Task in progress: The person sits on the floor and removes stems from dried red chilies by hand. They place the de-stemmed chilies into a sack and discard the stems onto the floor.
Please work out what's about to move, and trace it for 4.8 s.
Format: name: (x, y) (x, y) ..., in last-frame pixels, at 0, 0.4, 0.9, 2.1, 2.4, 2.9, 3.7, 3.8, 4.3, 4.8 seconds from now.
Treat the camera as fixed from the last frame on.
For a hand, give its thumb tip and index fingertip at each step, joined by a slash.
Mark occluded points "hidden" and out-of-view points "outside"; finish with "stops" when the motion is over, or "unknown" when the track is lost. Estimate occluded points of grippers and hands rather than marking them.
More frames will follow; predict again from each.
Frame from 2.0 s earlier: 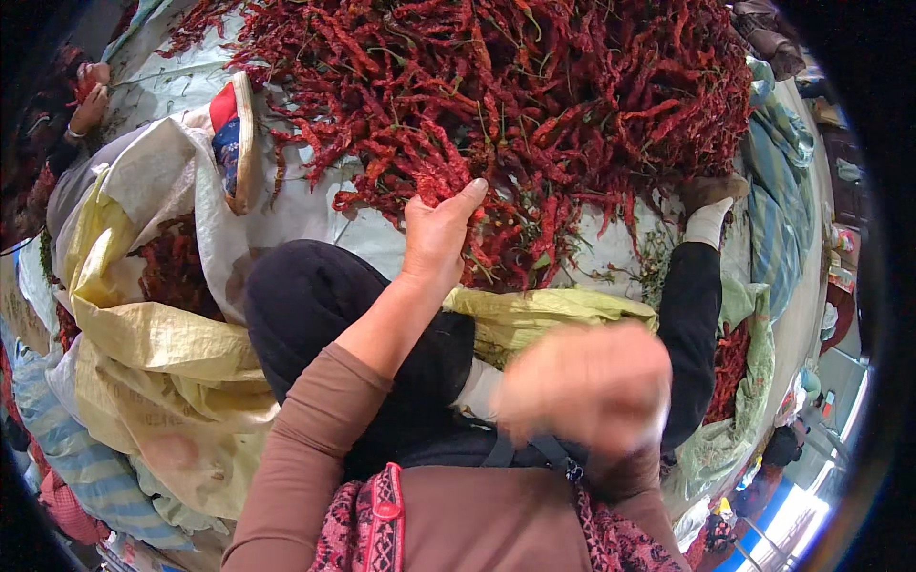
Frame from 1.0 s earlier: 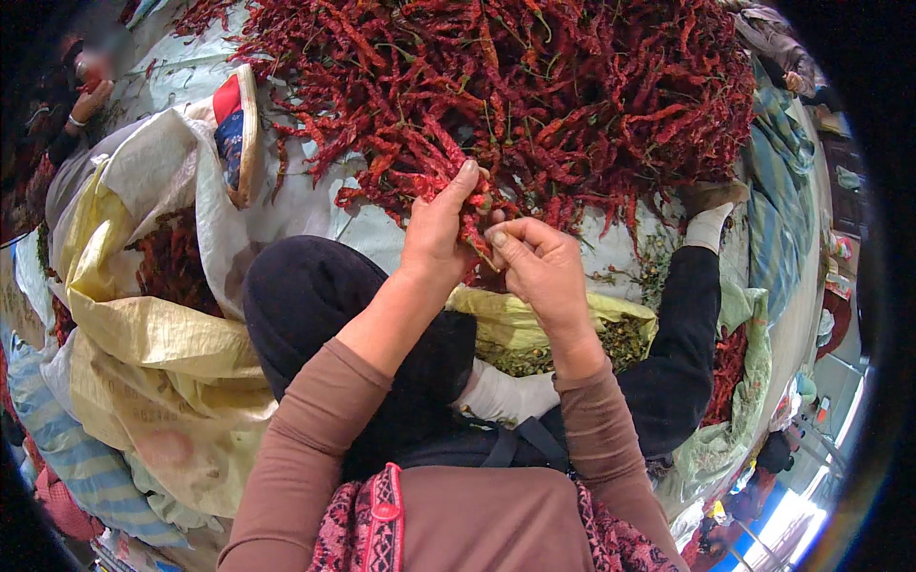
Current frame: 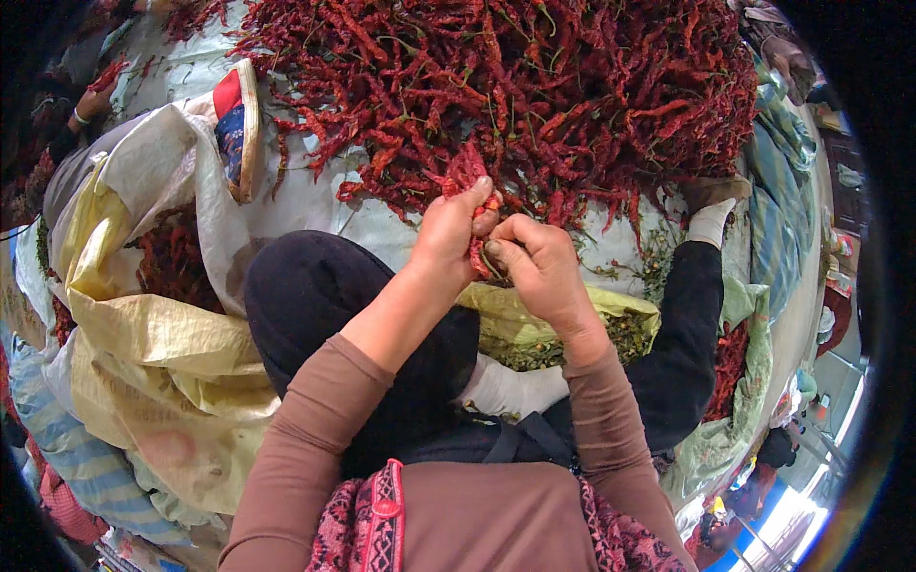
bunch of dried red chilies: (469, 193) (475, 193) (461, 179) (443, 184) (456, 183) (443, 196) (460, 195) (460, 195) (465, 198) (479, 216)
left hand: (481, 175)/(489, 200) (483, 160)/(491, 192) (482, 167)/(487, 192) (465, 162)/(474, 178) (480, 177)/(486, 197) (456, 161)/(459, 186) (474, 184)/(476, 209) (474, 185)/(478, 207) (480, 185)/(483, 209) (498, 213)/(492, 238)
right hand: (494, 244)/(495, 243) (508, 253)/(496, 256) (488, 256)/(484, 251) (488, 277)/(482, 278) (492, 281)/(489, 277) (517, 255)/(510, 244) (478, 263)/(473, 253) (474, 267)/(464, 260) (480, 281)/(474, 281) (531, 299)/(521, 292)

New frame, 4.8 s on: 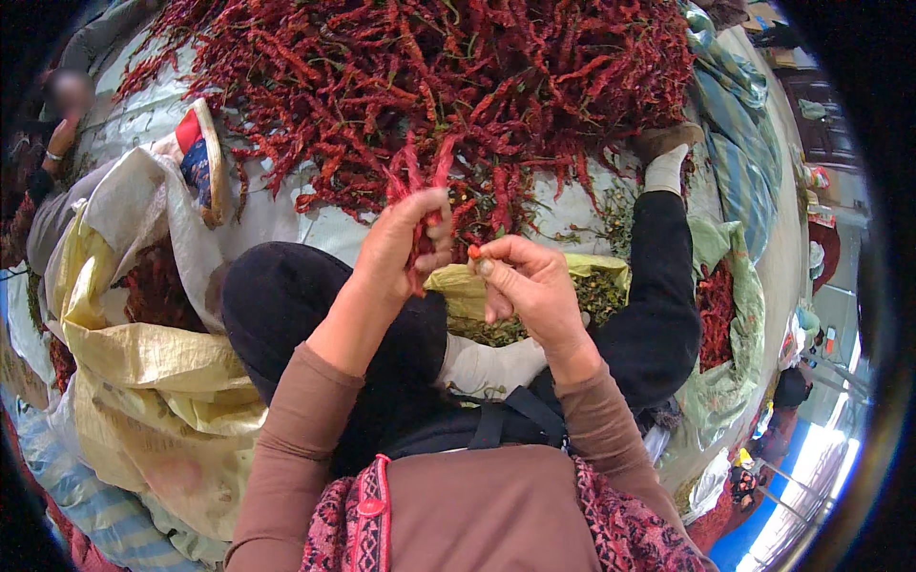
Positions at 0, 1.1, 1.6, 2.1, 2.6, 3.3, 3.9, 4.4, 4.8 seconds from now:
bunch of dried red chilies: (421, 197) (662, 236) hidden hidden hidden hidden hidden hidden hidden
bunch of dried red chilies: hidden hidden hidden hidden (470, 222) (475, 247) (478, 200) (447, 193) (461, 226)
left hand: (438, 192)/(436, 216) (659, 282)/(654, 281) (574, 225)/(571, 246) (445, 222)/(441, 217) (467, 203)/(471, 210) (481, 279)/(476, 272) (492, 208)/(481, 206) (477, 214)/(476, 208) (481, 235)/(478, 236)
right hand: (482, 264)/(472, 261) (465, 333)/(461, 328) (470, 369)/(461, 355) (527, 211)/(526, 224) (479, 226)/(490, 221) (510, 264)/(510, 262) (503, 228)/(505, 235) (509, 210)/(509, 216) (569, 246)/(562, 248)

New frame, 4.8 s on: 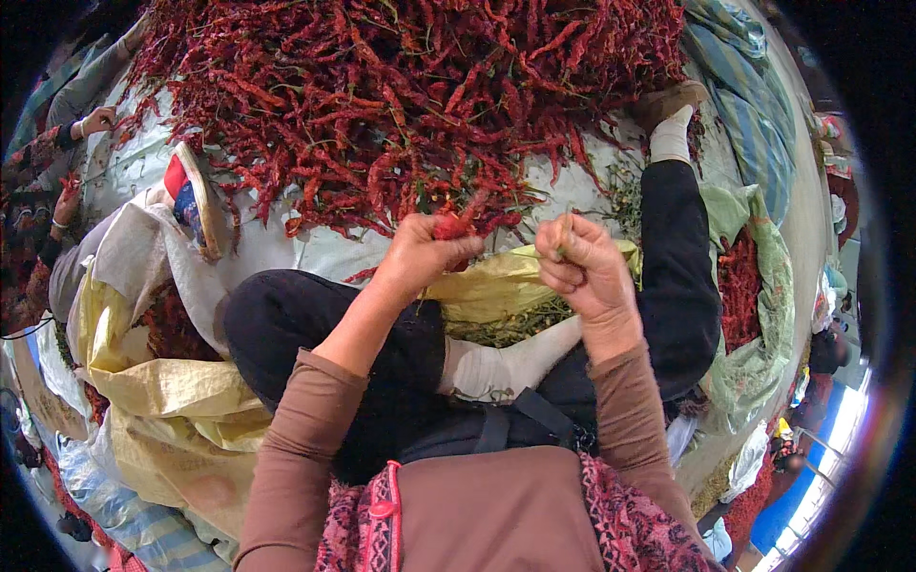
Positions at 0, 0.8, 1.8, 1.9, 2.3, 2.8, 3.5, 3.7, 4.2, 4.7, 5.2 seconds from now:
bunch of dried red chilies: (449, 229) (424, 214) (382, 195) (417, 209) (456, 232) (367, 176) (310, 189) (356, 182) (434, 208) (433, 204) (421, 199)
left hand: (471, 236)/(469, 237) (450, 205)/(455, 220) (426, 189)/(436, 184) (449, 206)/(460, 204) (484, 240)/(486, 243) (402, 192)/(395, 194) (330, 153)/(323, 165) (395, 186)/(388, 189) (469, 203)/(467, 196) (464, 195)/(466, 186) (450, 187)/(452, 183)
right hand: (561, 240)/(554, 242) (433, 277)/(442, 294) (505, 203)/(506, 199) (492, 201)/(492, 198) (491, 214)/(496, 218) (525, 221)/(512, 198) (440, 187)/(440, 174) (485, 138)/(488, 139) (480, 183)/(477, 190) (483, 181)/(476, 179) (486, 193)/(490, 189)

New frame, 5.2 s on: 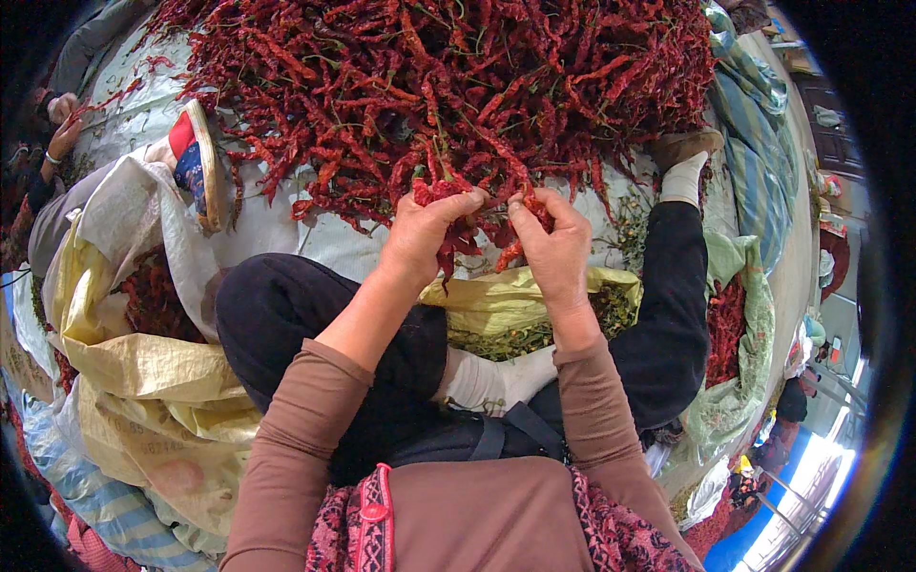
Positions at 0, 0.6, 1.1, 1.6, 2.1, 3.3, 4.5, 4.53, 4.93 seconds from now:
bunch of dried red chilies: (445, 203) (457, 208) (465, 214) (484, 235) (479, 251) (466, 229) (447, 204) (441, 202) (467, 229)
left hand: (477, 196)/(478, 192) (476, 199)/(482, 192) (495, 214)/(493, 213) (503, 261)/(496, 260) (499, 268)/(486, 273) (485, 217)/(496, 215) (477, 214)/(475, 212) (468, 210)/(466, 208) (496, 235)/(493, 209)
right hand: (512, 208)/(515, 204) (492, 221)/(493, 217) (528, 211)/(527, 202) (507, 234)/(506, 224) (515, 219)/(528, 216) (513, 259)/(509, 256) (535, 247)/(527, 243) (537, 258)/(529, 253) (507, 242)/(502, 200)

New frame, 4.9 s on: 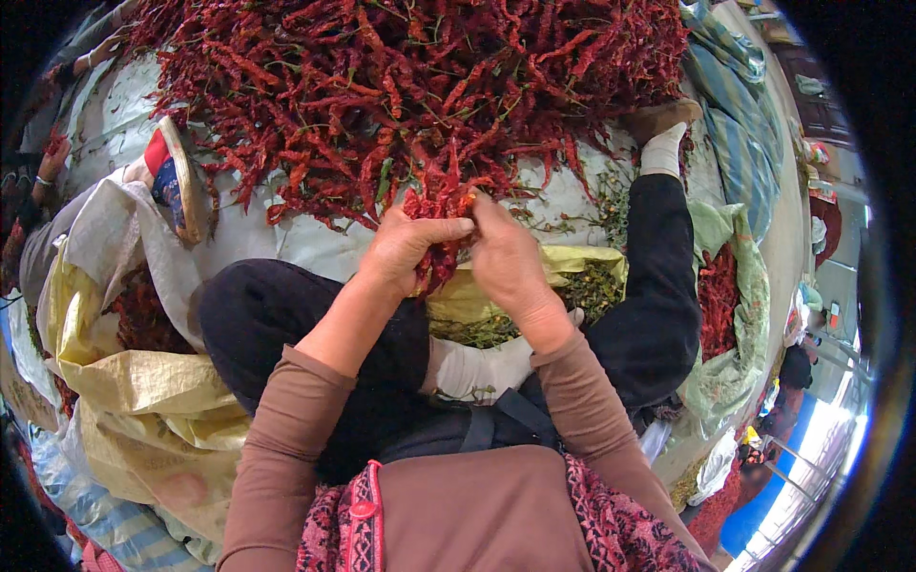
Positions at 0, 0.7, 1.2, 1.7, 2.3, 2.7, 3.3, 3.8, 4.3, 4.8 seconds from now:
bunch of dried red chilies: (438, 217) (427, 218) (375, 196) (390, 189) (424, 214) (349, 180) (351, 176) (419, 211) (329, 168) (309, 167)
left hand: (467, 221)/(462, 195) (451, 197)/(447, 195) (392, 177)/(390, 170) (419, 183)/(415, 172) (444, 197)/(450, 185) (376, 150)/(367, 148) (381, 157)/(376, 150) (441, 208)/(442, 196) (359, 157)/(349, 127) (344, 146)/(330, 134)
right hand: (480, 228)/(472, 185) (463, 256)/(463, 265) (475, 263)/(449, 266) (469, 211)/(467, 201) (499, 195)/(492, 183) (437, 245)/(446, 240) (439, 200)/(437, 196) (454, 199)/(455, 205) (471, 229)/(474, 218) (401, 258)/(405, 247)

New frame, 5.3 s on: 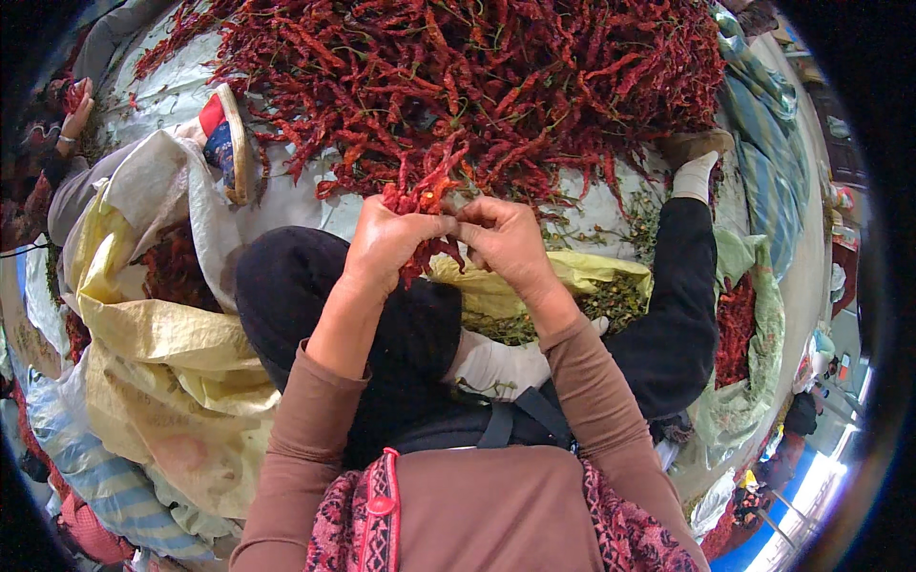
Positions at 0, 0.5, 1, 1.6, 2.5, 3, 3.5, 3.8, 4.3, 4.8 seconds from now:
bunch of dried red chilies: (422, 217) (375, 208) (425, 223) (450, 245) (440, 230) (403, 203) (452, 229) (445, 220) (438, 224) (425, 208)
left hand: (452, 218)/(453, 203) (401, 196)/(392, 185) (454, 215)/(449, 201) (476, 249)/(473, 237) (463, 221)/(463, 203) (426, 189)/(422, 171) (472, 229)/(474, 208) (464, 221)/(466, 198) (468, 229)/(469, 196) (447, 210)/(447, 183)
right hand: (453, 225)/(454, 228) (446, 207)/(463, 200) (472, 252)/(477, 240) (509, 207)/(519, 213) (522, 212)/(530, 216) (530, 218)/(537, 219) (489, 186)/(482, 186) (489, 198)/(481, 192) (483, 252)/(482, 257) (555, 194)/(549, 167)

